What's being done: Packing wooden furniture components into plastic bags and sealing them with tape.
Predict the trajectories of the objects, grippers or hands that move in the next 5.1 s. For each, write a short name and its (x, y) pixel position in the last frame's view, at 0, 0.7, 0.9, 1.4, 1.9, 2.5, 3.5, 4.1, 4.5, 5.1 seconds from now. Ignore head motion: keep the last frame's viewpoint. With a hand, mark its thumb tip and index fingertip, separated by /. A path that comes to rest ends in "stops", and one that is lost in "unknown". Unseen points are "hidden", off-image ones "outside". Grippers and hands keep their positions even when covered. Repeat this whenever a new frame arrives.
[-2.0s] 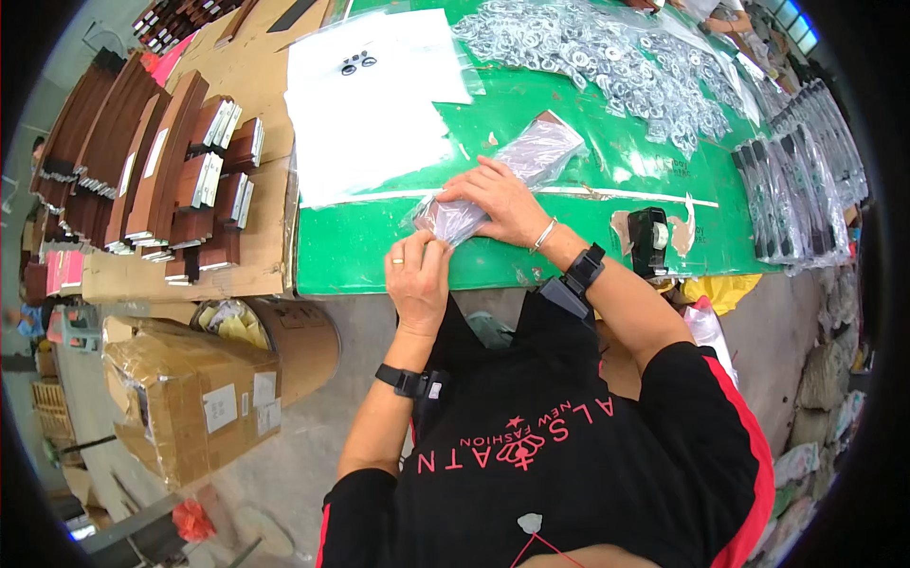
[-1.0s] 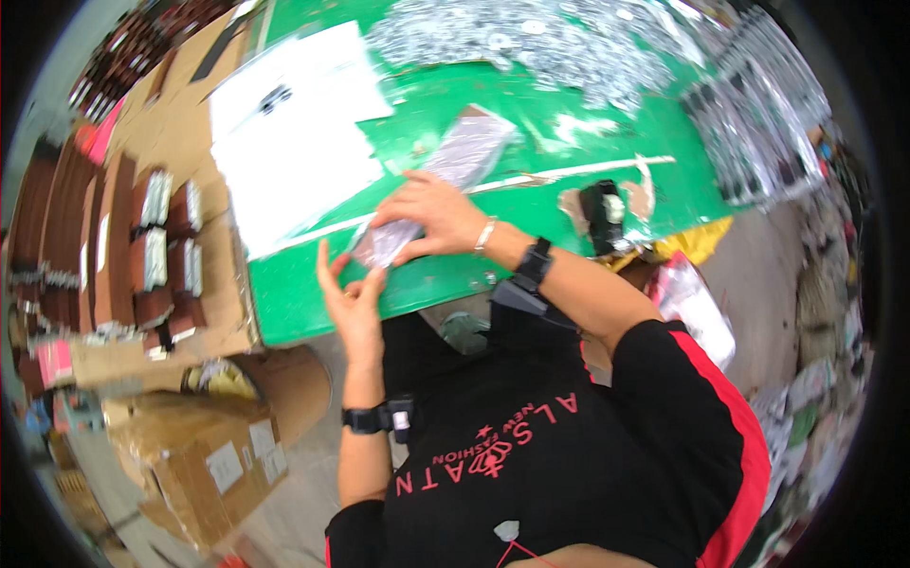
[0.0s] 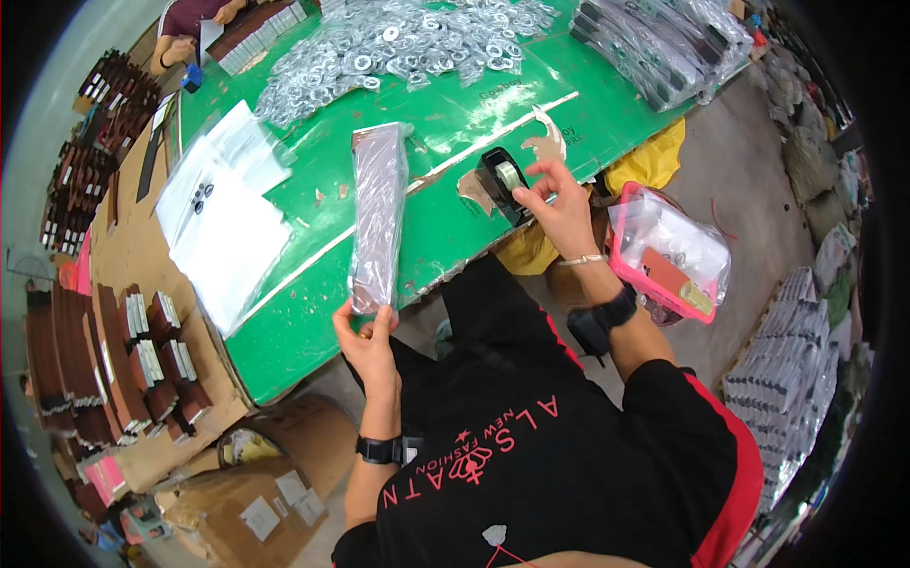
plastic-wrapped bundle of wooden boards: (377, 217) (372, 223) (384, 216) (385, 214) (380, 213) (380, 215) (377, 222) (373, 219) (355, 227) (359, 228)
left hand: (387, 308)/(356, 298) (383, 315)/(351, 306) (390, 308)/(359, 297) (397, 304)/(362, 293) (402, 309)/(357, 281) (395, 307)/(377, 284) (397, 314)/(352, 278) (397, 233)/(368, 182) (379, 240)/(353, 197) (377, 221)/(360, 208)
right hand: (519, 194)/(534, 176) (535, 223)/(535, 223) (541, 218)/(543, 223) (391, 297)/(398, 294) (388, 295)/(399, 276) (412, 293)/(415, 275) (495, 232)/(504, 208) (509, 203)/(528, 182) (539, 219)/(544, 209) (532, 221)/(536, 224)

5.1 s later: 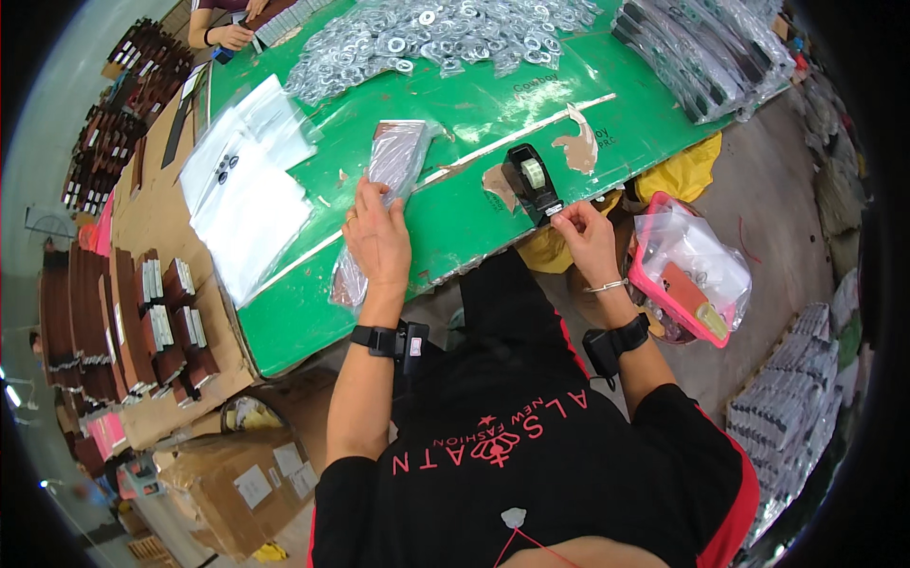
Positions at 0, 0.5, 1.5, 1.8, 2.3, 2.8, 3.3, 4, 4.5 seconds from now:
plastic-wrapped bundle of wooden boards: (380, 210) (382, 239) (379, 242) (374, 228) (346, 248) (473, 156) (679, 40) hidden hidden
left hand: (398, 204)/(382, 191) (396, 238)/(375, 213) (397, 238)/(390, 223) (376, 229)/(370, 211) (328, 245)/(333, 232) (331, 165)/(367, 146) (369, 224)/(368, 205) (311, 282)/(307, 266) (192, 497)/(184, 493)
right hand: (555, 219)/(559, 222) (439, 234)/(446, 230) (405, 228)/(418, 210) (389, 224)/(406, 201) (391, 242)/(355, 206) (588, 154)/(591, 93) (698, 70)/(707, 48) (606, 90)/(597, 69) (402, 275)/(388, 270)

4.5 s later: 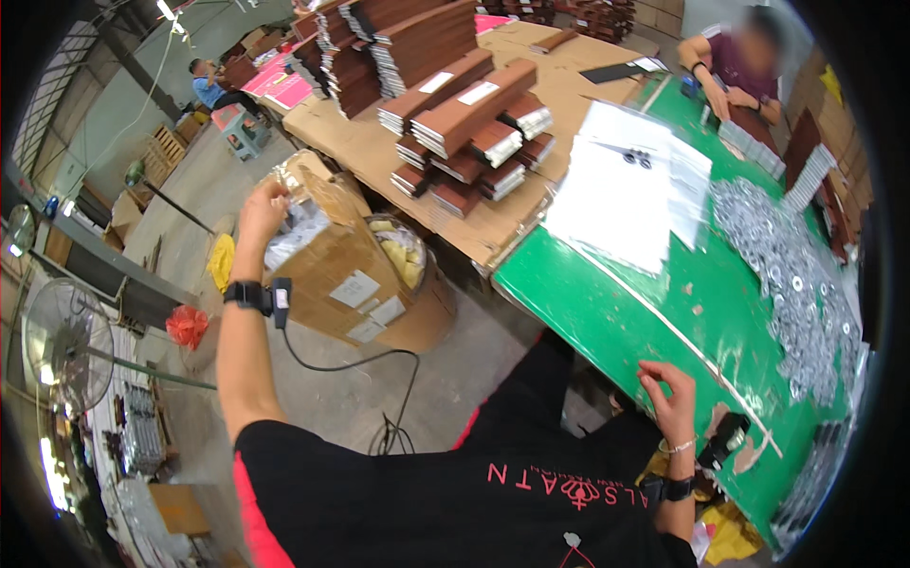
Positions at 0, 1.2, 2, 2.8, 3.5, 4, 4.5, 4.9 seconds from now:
thin translucent wrapping sheet: (296, 220) (554, 286) (605, 357) (607, 324) (618, 328) (626, 323) (620, 331) (620, 331)
bundle of brown wooden boards with a white label: (476, 102) (476, 102) (476, 102) (476, 102) (476, 102) (476, 102) (480, 105) (514, 88)
left hand: (298, 211)/(296, 199) (528, 367)/(549, 350) (577, 294)/(576, 296) (604, 272)/(613, 229) (605, 309)/(634, 267) (601, 367)/(626, 327) (612, 363)/(629, 326) (618, 363)/(638, 329)
right hand: (647, 378)/(646, 365) (561, 283)/(549, 271) (673, 334)/(662, 339) (651, 264)/(662, 229) (629, 319)/(624, 284) (642, 198)/(637, 174) (482, 99)/(520, 107) (534, 73)/(548, 79)

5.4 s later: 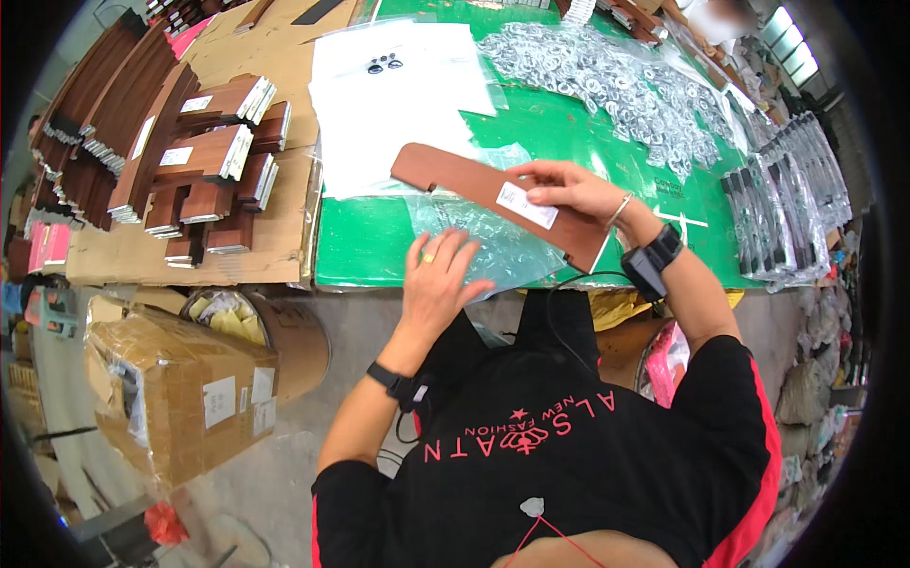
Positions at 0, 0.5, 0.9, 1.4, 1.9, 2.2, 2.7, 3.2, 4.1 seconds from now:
thin translucent wrapping sheet: (486, 227) (486, 227) (476, 252) (493, 195) (477, 182) (486, 187) (487, 231) (484, 247) (484, 247)
bundle of brown wooden boards with a white label: (500, 199) (472, 224) (470, 214) (578, 252) (482, 226) (503, 233) (554, 132) (470, 221) (474, 222)
left hand: (488, 288)/(476, 242) (439, 304)/(454, 281) (441, 297)/(453, 280) (457, 202)/(452, 197) (427, 157)/(433, 145) (472, 175)/(477, 149) (456, 253)/(465, 245) (393, 182)/(392, 167) (386, 137)/(384, 141)
right hand: (528, 197)/(506, 177) (516, 268)/(512, 193) (521, 243)/(512, 188) (632, 305)/(627, 241) (523, 260)/(515, 209) (547, 268)/(538, 219) (578, 215)/(598, 160) (516, 256)/(509, 202) (490, 162)/(483, 148)

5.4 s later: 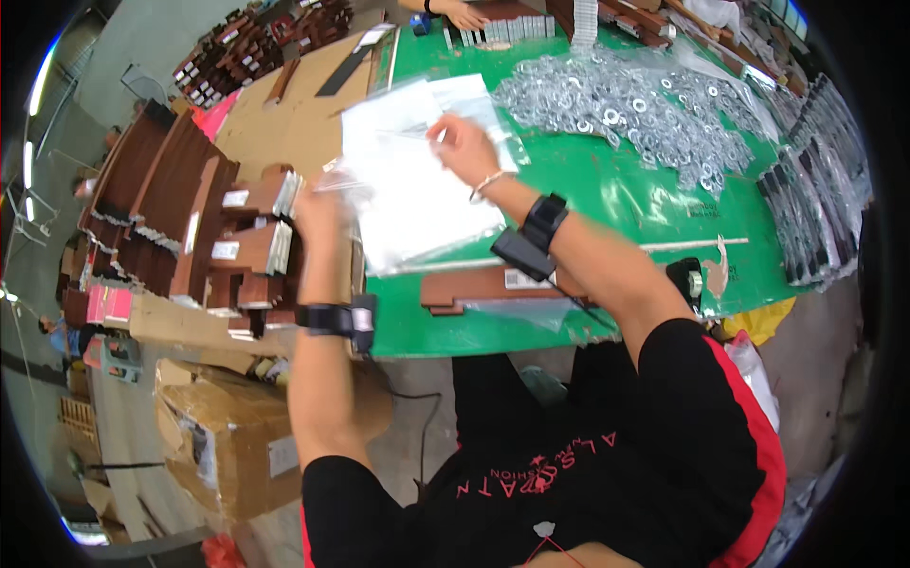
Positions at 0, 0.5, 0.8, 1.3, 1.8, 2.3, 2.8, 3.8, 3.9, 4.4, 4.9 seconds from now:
thin translucent wrapping sheet: (519, 310) (519, 310) (519, 310) (487, 283) (486, 275) (561, 312) (545, 356) (498, 278) (495, 268) hidden hidden
bundle of brown wooden boards with a white label: (498, 287) (509, 274) (508, 271) (510, 290) (514, 284) (576, 247) (555, 325) (521, 260) (519, 258) (530, 248) (522, 217)
clear plastic bag with black printed symbols: (398, 185) (278, 434) (458, 396) (513, 367) (495, 363) (308, 252) (436, 276) (519, 277) (521, 274) (529, 260) (526, 251)
left hand: (340, 179)/(340, 179) (263, 507)/(227, 481) (477, 368)/(476, 357) (476, 342)/(455, 328) (456, 332)/(410, 299) (179, 181)/(170, 159) (555, 304)/(569, 267) (584, 369)/(606, 336) (580, 366)/(599, 330) (556, 331)/(569, 297) (548, 323)/(552, 287)
right hand: (427, 147)/(432, 141) (541, 268)/(545, 238) (543, 278)/(545, 248) (558, 300)/(544, 262) (564, 291)/(546, 248) (625, 350)/(581, 257) (574, 336)/(548, 325) (539, 293)/(524, 277) (538, 295)/(524, 274) (571, 307)/(570, 244) (600, 303)/(599, 256)

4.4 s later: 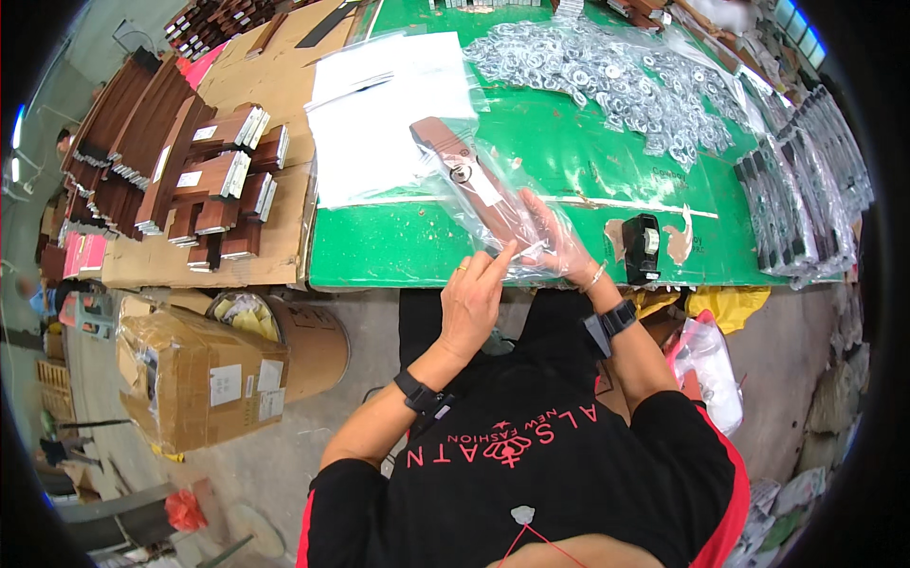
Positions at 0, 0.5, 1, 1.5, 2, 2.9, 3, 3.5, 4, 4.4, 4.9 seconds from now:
thin translucent wrapping sheet: hidden hidden hidden (494, 146) (484, 210) (470, 215) (468, 214) (483, 213) hidden hidden hidden
bundle of brown wooden boards with a white label: (476, 189) (470, 157) (470, 157) (492, 140) (483, 203) (460, 197) (463, 197) (451, 197) (447, 208) stops
clear plastic bag with black printed symbols: (476, 203) (477, 196) (483, 165) (498, 129) (471, 172) (464, 220) (463, 220) (450, 217) (454, 216) stops
left hand: (500, 277)/(514, 241) (491, 266)/(497, 228) (380, 185)/(398, 146) (373, 109)/(374, 104) (319, 147)/(328, 141) (366, 311)/(378, 296) (370, 315)/(379, 300) (480, 217)/(470, 140) (476, 218)/(497, 149) (484, 232)/(497, 161) (353, 287)/(320, 268)
right hand: (520, 256)/(524, 194) (551, 256)/(552, 208) (559, 223)/(545, 221) (632, 120)/(611, 124) (610, 107)/(593, 116) (544, 197)/(538, 158) (545, 214)/(535, 165) (538, 217)/(532, 161) (541, 214)/(549, 162) (579, 187)/(593, 161) (576, 188)/(591, 184)

